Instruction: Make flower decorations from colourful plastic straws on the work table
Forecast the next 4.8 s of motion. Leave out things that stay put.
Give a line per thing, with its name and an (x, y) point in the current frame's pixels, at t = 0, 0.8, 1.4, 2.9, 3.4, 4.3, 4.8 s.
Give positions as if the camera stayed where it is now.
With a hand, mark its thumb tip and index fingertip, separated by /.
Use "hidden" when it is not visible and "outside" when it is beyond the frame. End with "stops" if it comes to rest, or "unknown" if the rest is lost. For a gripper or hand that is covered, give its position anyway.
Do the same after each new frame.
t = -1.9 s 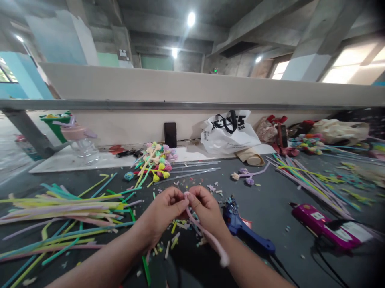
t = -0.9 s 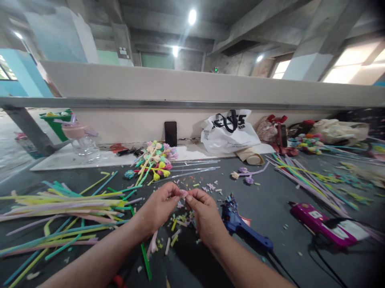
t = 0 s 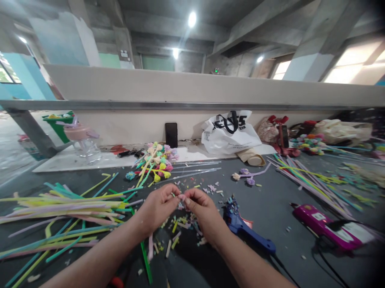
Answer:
pink fuzzy craft stem: (151, 241) (152, 249) (149, 243) (155, 243) (159, 235) (155, 245) (152, 237)
left hand: (181, 198)/(180, 201) (179, 206)/(180, 210) (177, 202)/(176, 206) (184, 200)/(183, 201) (184, 195)/(181, 200) (181, 208)/(181, 212) (185, 198)/(183, 202)
right hand: (184, 198)/(185, 202) (185, 203)/(187, 202) (184, 204)/(185, 200) (184, 200)/(190, 195) (184, 199)/(189, 196) (190, 211)/(185, 206) (186, 199)/(190, 194)

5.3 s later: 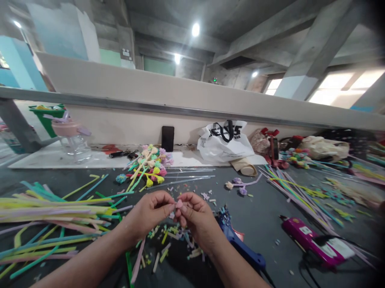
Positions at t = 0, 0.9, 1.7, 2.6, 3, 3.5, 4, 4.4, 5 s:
pink fuzzy craft stem: (141, 250) (141, 264) (138, 251) (174, 213) (138, 260) (137, 262) (173, 220) (132, 256) (130, 258)
left hand: (179, 205)/(178, 213) (172, 219)/(175, 225) (176, 211)/(173, 213) (165, 217)/(174, 219) (169, 215)/(172, 223) (163, 221)/(164, 229) (169, 216)/(173, 218) (173, 221)/(175, 221) (171, 219)/(169, 226)
right hand: (181, 205)/(180, 201) (183, 223)/(180, 221) (179, 211)/(180, 207) (177, 210)/(178, 223) (174, 220)/(180, 232) (179, 235)/(187, 241) (177, 215)/(174, 231) (176, 212)/(177, 230) (173, 219)/(171, 235)

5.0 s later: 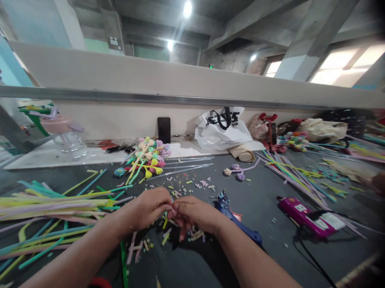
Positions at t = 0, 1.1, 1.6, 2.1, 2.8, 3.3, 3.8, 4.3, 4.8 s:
pink fuzzy craft stem: (133, 242) (173, 202) (135, 242) (139, 243) (138, 244) (135, 245) (128, 241) (147, 236) (143, 231)
left hand: (170, 206)/(170, 212) (169, 204)/(166, 211) (175, 198)/(167, 208) (178, 200)/(174, 209) (174, 198)/(171, 209) (176, 201)/(169, 210) (170, 199)/(167, 207) (177, 201)/(172, 208) (176, 197)/(170, 208)
right hand: (173, 206)/(172, 220) (180, 203)/(180, 215) (178, 199)/(180, 206) (178, 202)/(178, 207) (177, 203)/(177, 210) (176, 206)/(177, 212) (174, 204)/(169, 205) (176, 196)/(177, 202) (175, 197)/(175, 204)

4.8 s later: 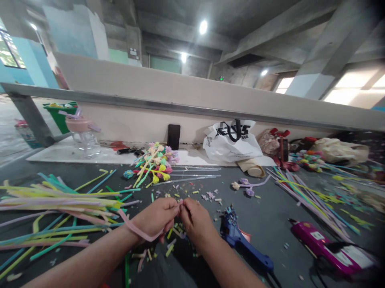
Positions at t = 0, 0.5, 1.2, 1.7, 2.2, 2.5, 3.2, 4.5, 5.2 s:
pink fuzzy craft stem: (147, 238) (139, 246) (138, 234) (137, 240) (144, 245) (139, 252) (145, 248) (167, 246) (182, 246)
left hand: (183, 207)/(176, 218) (182, 213)/(177, 224) (181, 207)/(177, 211) (176, 206)/(178, 210) (174, 204)/(173, 210) (176, 205)/(174, 212) (175, 211)/(173, 215) (181, 199)/(186, 203) (180, 203)/(178, 209)
right hand: (182, 206)/(181, 214) (183, 208)/(182, 217) (181, 206)/(184, 217) (181, 205)/(183, 216) (179, 204)/(177, 212) (180, 206)/(176, 210) (180, 213)/(176, 219) (191, 197)/(187, 204) (182, 212)/(180, 212)

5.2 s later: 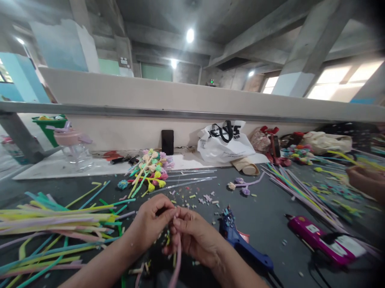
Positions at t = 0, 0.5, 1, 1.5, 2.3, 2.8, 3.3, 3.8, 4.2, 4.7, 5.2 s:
pink fuzzy craft stem: (179, 256) (194, 267) (201, 267) (198, 262) (215, 273) (222, 271) (217, 274) (218, 276) (216, 281) (207, 276) (208, 274)
left hand: (175, 210)/(174, 216) (178, 209)/(173, 216) (178, 216)/(178, 219) (177, 219)/(176, 221) (178, 211)/(172, 216) (179, 214)/(180, 213) (177, 220)/(177, 219) (173, 224)/(173, 224) (170, 225)/(171, 227) (174, 223)/(170, 219) (174, 220)/(173, 218)
right hand: (176, 220)/(175, 219) (177, 220)/(177, 220) (179, 224)/(179, 226) (179, 223)/(177, 229) (179, 221)/(176, 227) (181, 216)/(179, 224) (181, 215)/(180, 227) (179, 219)/(179, 232) (173, 220)/(178, 235) (171, 220)/(177, 235) (174, 219)/(177, 231)

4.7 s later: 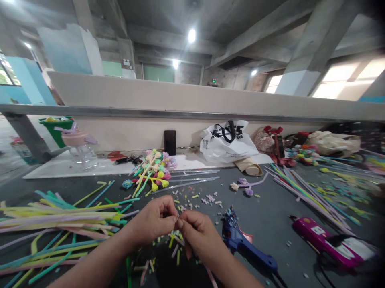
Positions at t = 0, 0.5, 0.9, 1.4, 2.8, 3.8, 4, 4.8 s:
pink fuzzy craft stem: (210, 274) (211, 272) (205, 276) (204, 279) (197, 287) (203, 280) (203, 281) (217, 275)
left hand: (177, 222)/(174, 218) (178, 219)/(176, 217) (177, 222)/(175, 221) (175, 223)/(174, 223) (176, 217)/(172, 217) (174, 208)/(171, 219) (178, 216)/(171, 220) (181, 210)/(179, 212)
right hand: (174, 219)/(181, 233) (178, 218)/(180, 229) (180, 223)/(182, 234) (182, 225)/(186, 236) (179, 223)/(178, 231) (177, 225)/(176, 235) (177, 224)/(180, 237) (179, 213)/(179, 226)

